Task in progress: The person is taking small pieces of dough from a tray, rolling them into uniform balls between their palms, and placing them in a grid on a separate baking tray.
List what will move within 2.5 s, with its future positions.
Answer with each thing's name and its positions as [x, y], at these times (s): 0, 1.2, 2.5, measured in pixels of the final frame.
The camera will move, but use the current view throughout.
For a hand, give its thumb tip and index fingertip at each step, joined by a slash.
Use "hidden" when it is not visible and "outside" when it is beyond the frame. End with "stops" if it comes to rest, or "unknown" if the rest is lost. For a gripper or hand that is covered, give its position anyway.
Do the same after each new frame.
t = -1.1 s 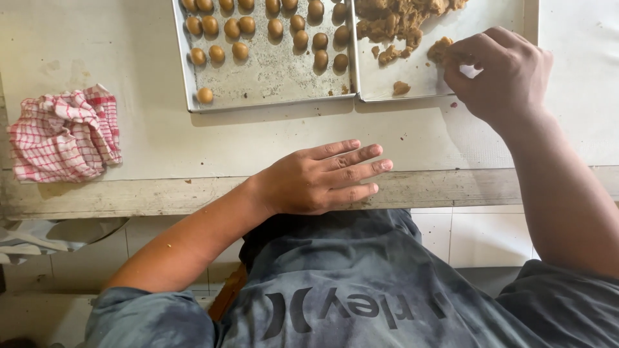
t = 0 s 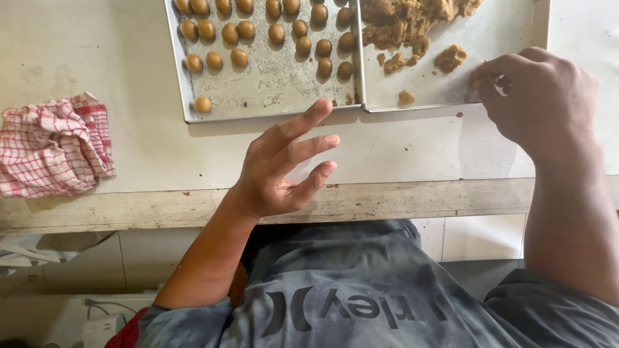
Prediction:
small piece of brown dough: [475, 85] hidden [342, 50]
left hand: [330, 161]/[334, 143] [227, 37]/outside [335, 58]/[348, 27]
right hand: [481, 77]/[479, 81] [297, 145]/[280, 86] [364, 46]/[354, 36]

